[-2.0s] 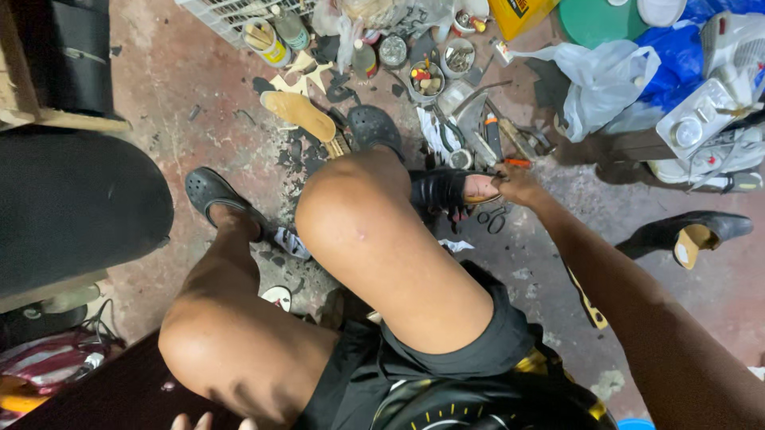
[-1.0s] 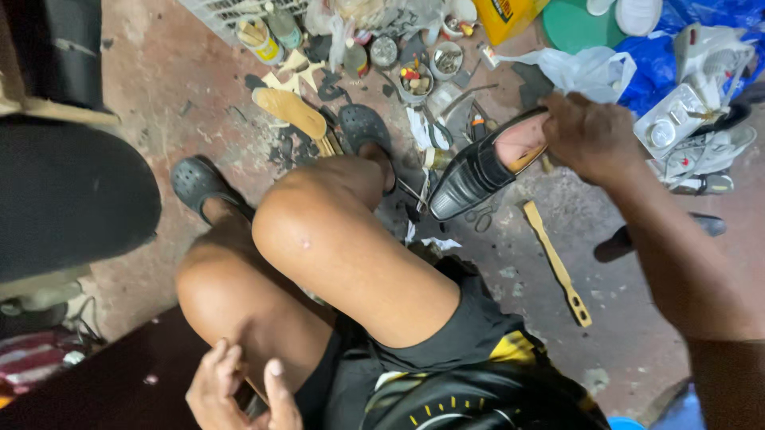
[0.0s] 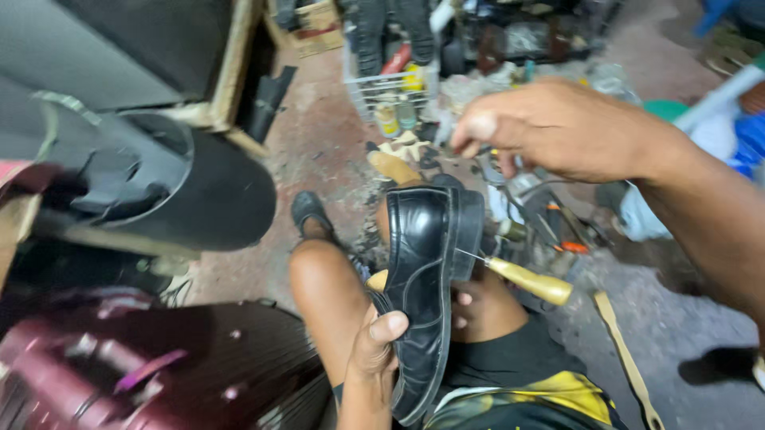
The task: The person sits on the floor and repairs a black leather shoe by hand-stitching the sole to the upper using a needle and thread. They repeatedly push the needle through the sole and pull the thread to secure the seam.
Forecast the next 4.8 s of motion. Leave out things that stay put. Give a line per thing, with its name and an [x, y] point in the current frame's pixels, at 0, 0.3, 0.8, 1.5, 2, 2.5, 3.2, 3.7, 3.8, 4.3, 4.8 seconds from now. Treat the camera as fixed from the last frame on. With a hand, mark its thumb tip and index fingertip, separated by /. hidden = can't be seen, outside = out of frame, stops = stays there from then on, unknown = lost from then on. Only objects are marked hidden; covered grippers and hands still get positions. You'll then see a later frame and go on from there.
black leather shoe: [424, 287] [349, 293] [252, 199] [262, 229] [415, 277] [418, 295] [403, 291] [408, 285] [410, 287] [415, 282] [412, 266]
wooden-handled stitching awl: [524, 278] [424, 248] [290, 114] [281, 163] [479, 233] [455, 258] [445, 245] [427, 245] [426, 244] [424, 237] [425, 229]
black stitching thread: [526, 199] [487, 206] [434, 215] [464, 215] [450, 199] [412, 215] [425, 223] [433, 216] [433, 218] [435, 218] [427, 208]
left hand: [403, 317]/[446, 258] [321, 323]/[368, 261] [243, 226]/[271, 189] [229, 252]/[277, 201] [424, 310]/[387, 252] [379, 301]/[369, 282] [351, 295]/[368, 293] [387, 278]/[392, 281] [392, 282]/[394, 287] [395, 283]/[393, 291] [397, 271]/[394, 278]
right hand: [473, 143]/[462, 149] [436, 235]/[412, 246] [504, 199]/[498, 208] [589, 219]/[592, 208] [491, 255]/[467, 223] [459, 256]/[456, 256] [429, 256]/[426, 253] [430, 251]/[427, 244] [430, 249]/[427, 243] [428, 239]/[434, 233] [423, 241]/[438, 218]

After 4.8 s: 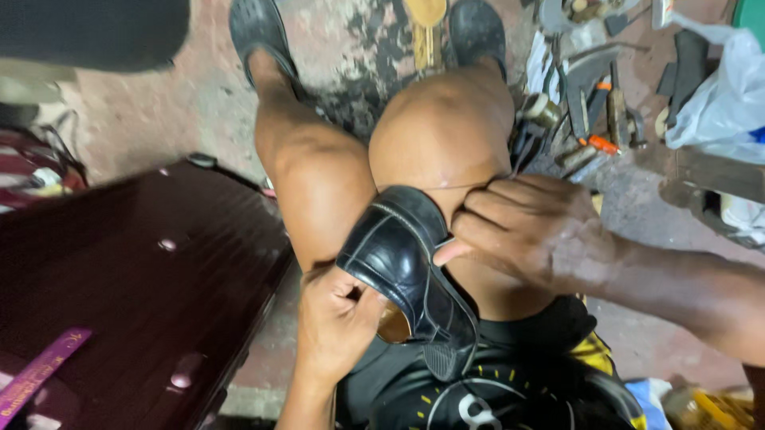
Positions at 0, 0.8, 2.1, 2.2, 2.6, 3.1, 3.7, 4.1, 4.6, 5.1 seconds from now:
black leather shoe: [412, 272] [415, 277] [403, 312] [397, 308] [391, 305] [385, 308] [386, 314] [386, 324] [389, 352] [395, 334]
wooden-handled stitching awl: [449, 241] [552, 177] [470, 306] [473, 298] [467, 291] [457, 294] [464, 296] [444, 302] [511, 329] hidden
black stitching thread: [457, 188] [479, 215] [471, 206] [462, 210] [447, 220] [441, 221] [447, 224] [451, 226] [441, 269] [461, 234]
left hand: [390, 278]/[384, 286] [373, 280]/[381, 287] [331, 309]/[318, 291] [320, 313]/[312, 296] [328, 345]/[323, 323] [371, 354]/[365, 348] [354, 357]/[339, 326] [314, 355]/[306, 305] [423, 355]/[402, 298] [443, 339]/[379, 266]
right hand: [442, 263]/[475, 229] [505, 217]/[565, 179] [430, 322]/[434, 266] [429, 309]/[435, 270] [425, 300]/[428, 270] [416, 309]/[416, 278] [427, 308]/[429, 279] [421, 310]/[427, 302] [461, 351]/[463, 337] [607, 117]/[614, 96]

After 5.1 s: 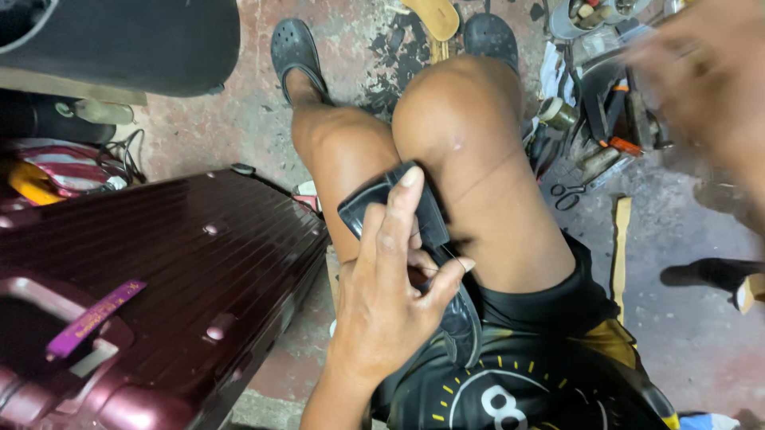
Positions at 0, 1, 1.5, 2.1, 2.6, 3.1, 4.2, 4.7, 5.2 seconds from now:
black leather shoe: [421, 248] [422, 247] [401, 247] [398, 241] [410, 242] [407, 243] [409, 241] stops
wooden-handled stitching awl: hidden hidden [463, 227] [454, 223] [468, 228] [462, 221] [526, 200] [483, 198] [491, 197]
black stitching thread: [484, 179] [495, 186] [501, 190] [350, 254] [326, 239] [455, 220] [467, 219] [492, 152] [442, 184]
left hand: [468, 267]/[405, 170] [386, 255]/[371, 217] [377, 261]/[368, 265] [289, 262]/[280, 290] [380, 258]/[375, 240] [382, 241]/[384, 238] [385, 238]/[385, 234] [398, 235]/[385, 236] [382, 233]/[354, 260]
right hand: [625, 71]/[630, 51] [474, 227]/[451, 194] [413, 264]/[418, 206] [410, 255]/[424, 205] [424, 264]/[429, 190] [437, 275]/[445, 168] [486, 221]/[498, 220] [463, 213]/[469, 221] [461, 166]/[476, 185]

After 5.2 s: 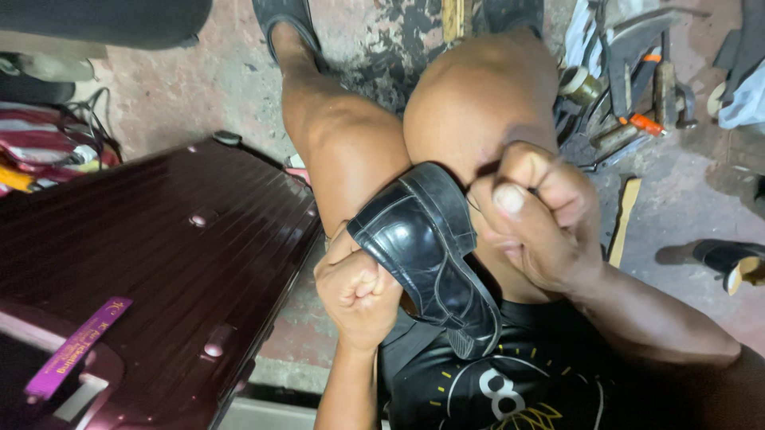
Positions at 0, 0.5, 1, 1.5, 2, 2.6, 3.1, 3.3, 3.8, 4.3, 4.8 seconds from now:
black leather shoe: [428, 254] [458, 284] [451, 294] [444, 284] [441, 273] [434, 266] [434, 261] [429, 255] [425, 253] [439, 275] [452, 292]
wooden-handled stitching awl: [542, 244] [551, 243] [611, 267] [485, 253] [472, 242] [465, 232] [475, 231] [470, 231] [486, 233] [506, 236] [518, 236]
black stitching thread: [473, 205] [359, 255] [345, 257] [343, 252] [345, 249] [342, 248] [343, 245] [340, 243] [334, 243] [374, 271] [378, 268]
left hand: [398, 250]/[367, 281] [451, 272]/[437, 251] [421, 272]/[424, 247] [423, 272]/[427, 249] [429, 269]/[430, 262] [431, 269]/[422, 275] [436, 267]/[431, 257] [433, 266]/[426, 250] [432, 261]/[425, 245] [313, 287]/[333, 297] [403, 284]/[391, 261]
right hand: [503, 194]/[517, 216] [546, 209]/[532, 223] [565, 243]/[548, 222] [510, 265]/[482, 245] [514, 273]/[484, 237] [524, 267]/[486, 230] [516, 253]/[481, 228] [512, 248]/[480, 226] [458, 241]/[472, 226] [474, 238]/[495, 232] [498, 248]/[502, 239]

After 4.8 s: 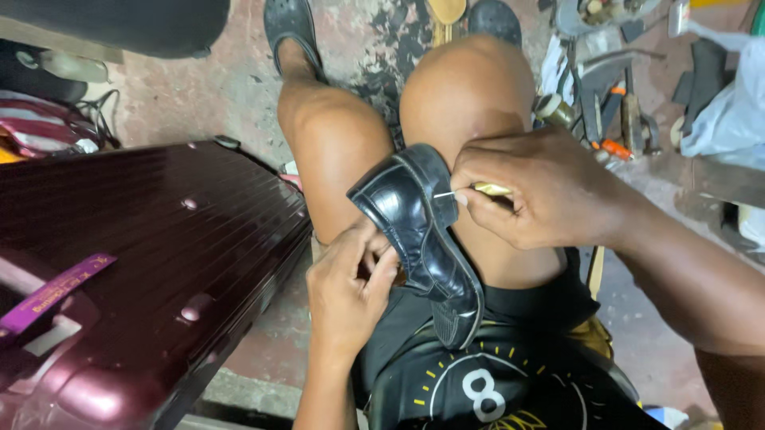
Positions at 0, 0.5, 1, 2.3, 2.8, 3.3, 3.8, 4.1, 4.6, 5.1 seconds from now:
black leather shoe: [423, 239] [429, 231] [428, 228] [419, 202] [422, 219] [440, 234] [440, 234] [448, 239] [433, 244] [424, 242]
wooden-handled stitching awl: [484, 189] [461, 191] [449, 192] [462, 169] [530, 136] [546, 163] [477, 199] [581, 201] [546, 199] [517, 197]
black stitching thread: [358, 233] [362, 225] hidden hidden [485, 181] [479, 187] [461, 199] [511, 214] [500, 159] [482, 160]
left hand: [381, 248]/[371, 224] [346, 220]/[366, 218] [383, 216]/[391, 236] [392, 211]/[397, 226] [380, 221]/[384, 233] [429, 227]/[409, 205] [434, 197]/[433, 164] [482, 221]/[490, 145] [482, 235]/[435, 126] [474, 220]/[427, 110]
right hand: [466, 200]/[470, 191] [466, 201]/[468, 187] [488, 207]/[468, 188] [457, 187]/[487, 143] [497, 170]/[558, 123] [508, 198]/[574, 159] [481, 220]/[494, 187] [523, 229]/[528, 217] [569, 85]/[578, 79] [456, 147]/[455, 120]

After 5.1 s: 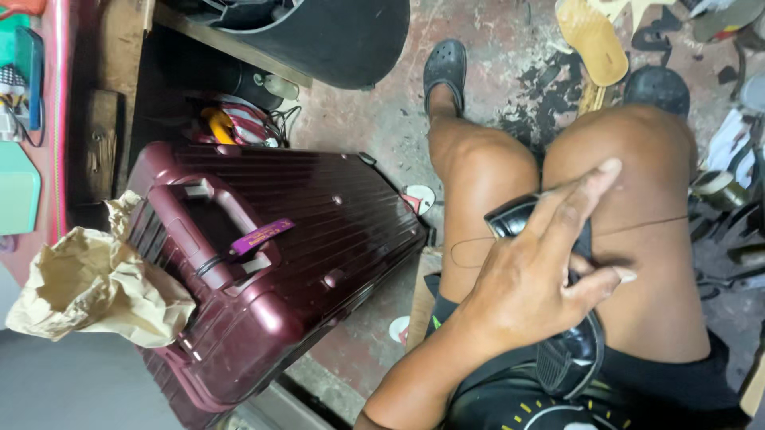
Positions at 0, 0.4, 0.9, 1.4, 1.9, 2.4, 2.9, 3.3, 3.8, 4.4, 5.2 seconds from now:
black leather shoe: [556, 287] [567, 287] [554, 281] [551, 281] [553, 279] [555, 279] [547, 280] [545, 279] [544, 280] [544, 279] [532, 255]
wooden-handled stitching awl: [670, 270] [644, 263] [675, 272] [630, 263] [624, 260] [631, 263] [683, 272] [601, 231] [722, 269] [660, 222] [726, 292]
black stitching thread: [639, 225] [629, 228] [628, 251] [689, 220] [479, 264] [480, 266] [474, 231] [474, 234] [636, 257] [684, 204] [636, 230]
left hand: [623, 277]/[601, 172] [638, 273]/[602, 158] [498, 261]/[501, 243] [523, 265]/[513, 273] [439, 257]/[412, 286] [444, 237]/[440, 236] [534, 260]/[515, 271] [510, 256]/[494, 282] [539, 252]/[539, 230] [544, 245]/[538, 224] [530, 229]/[544, 213]
right hand: [607, 208]/[612, 182] [680, 267]/[677, 229] [639, 283]/[636, 220] [556, 282]/[587, 213] [553, 276]/[585, 219] [558, 283]/[589, 215] [596, 311]/[641, 199] [577, 285]/[606, 211] [657, 274]/[672, 274] [621, 218]/[637, 238] [728, 233]/[711, 238]

